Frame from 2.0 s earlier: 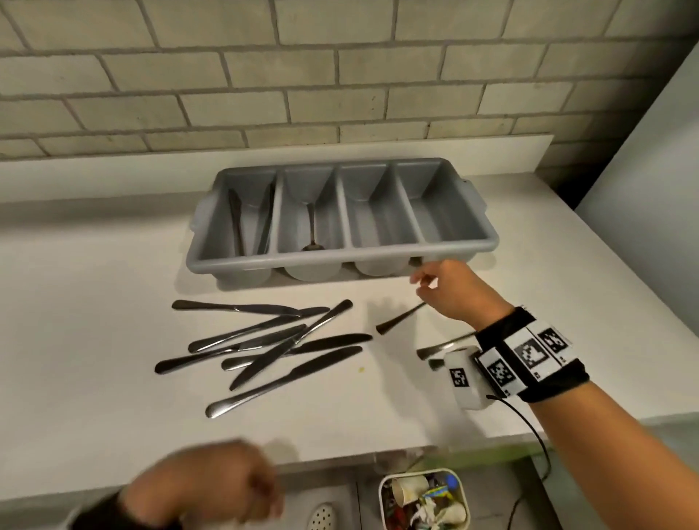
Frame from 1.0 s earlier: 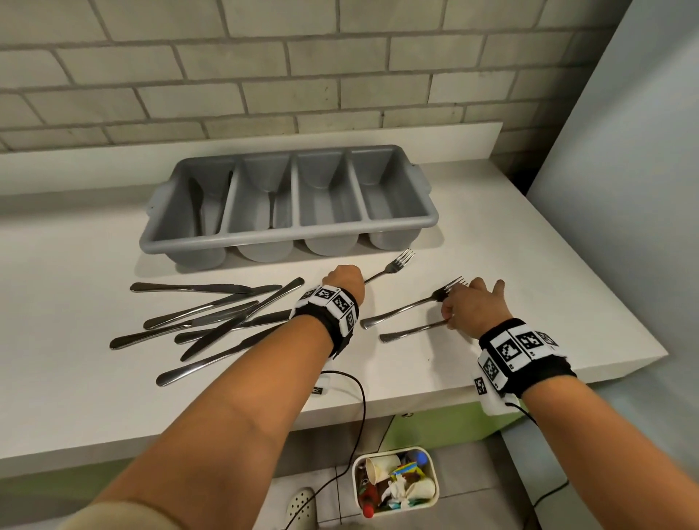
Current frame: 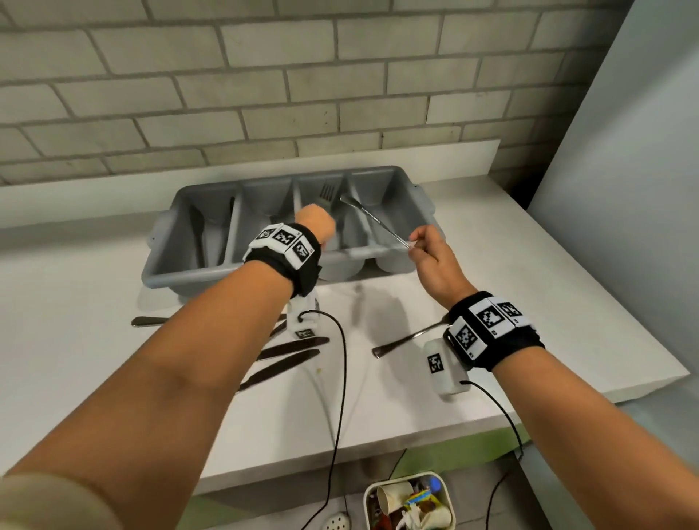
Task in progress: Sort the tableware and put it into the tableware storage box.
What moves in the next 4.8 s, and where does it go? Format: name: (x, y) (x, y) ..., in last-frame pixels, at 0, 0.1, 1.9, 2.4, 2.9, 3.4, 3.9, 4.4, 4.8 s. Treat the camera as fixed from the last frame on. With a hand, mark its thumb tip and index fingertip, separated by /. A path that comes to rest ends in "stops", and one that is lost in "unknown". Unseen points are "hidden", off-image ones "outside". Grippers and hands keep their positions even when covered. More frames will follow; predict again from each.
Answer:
metal fork: (325, 203) hidden (329, 228) stops
metal fork: (421, 332) (421, 332) (421, 332) hidden hidden hidden (329, 231) stops
small metal spoon: (382, 224) (376, 206) (270, 242) stops
left hand: (329, 233)/(328, 236) (329, 218)/(327, 228) unknown
right hand: (414, 249)/(409, 242) (393, 241)/(394, 230) unknown

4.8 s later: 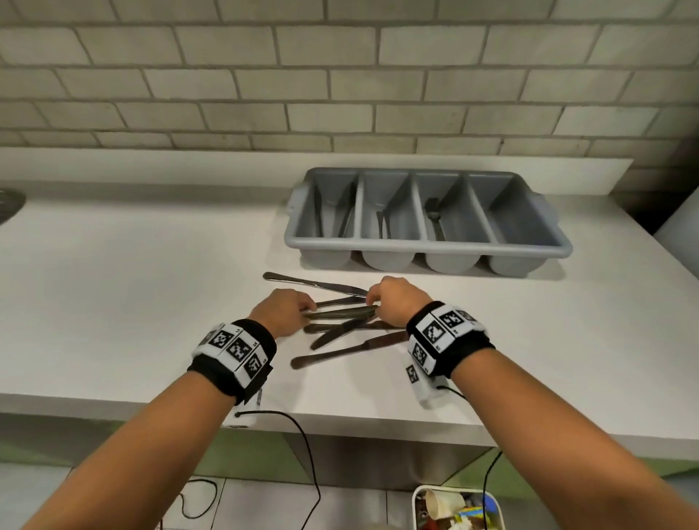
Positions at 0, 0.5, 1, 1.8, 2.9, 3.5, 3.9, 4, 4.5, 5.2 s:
steel table knife: (325, 315) (312, 314) (306, 283) (312, 236) hidden (493, 224) stops
steel table knife: (352, 325) (369, 327) (380, 302) (353, 254) hidden (496, 227) stops
left hand: (305, 319)/(315, 312) (310, 313)/(317, 311) (301, 290)/(313, 290) (331, 237)/(344, 245) unknown
right hand: (382, 307)/(365, 305) (384, 316)/(373, 317) (385, 306)/(379, 307) (340, 265)/(347, 265) unknown

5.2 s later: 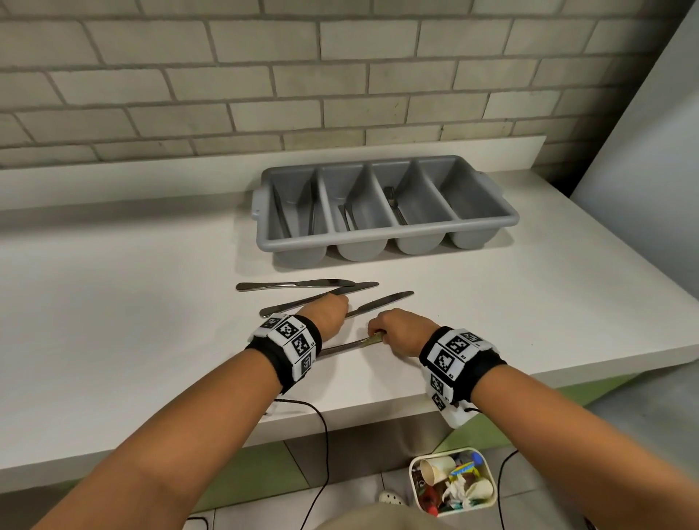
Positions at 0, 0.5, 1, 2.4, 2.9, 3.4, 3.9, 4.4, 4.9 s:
steel table knife: (355, 311) (358, 308) (354, 308) hidden hidden (454, 205) stops
steel table knife: (358, 343) (364, 330) (362, 325) hidden hidden (456, 206) stops
steel table knife: (296, 284) (296, 284) (296, 284) (296, 284) (296, 284) (296, 284) (297, 279) (307, 282) (345, 275)
steel table knife: (319, 297) (319, 297) (319, 297) (319, 297) (319, 297) (319, 297) (321, 291) (325, 293) (364, 251)
right hand: (391, 337)/(374, 342) (390, 314)/(377, 317) (391, 305)/(379, 306) unknown

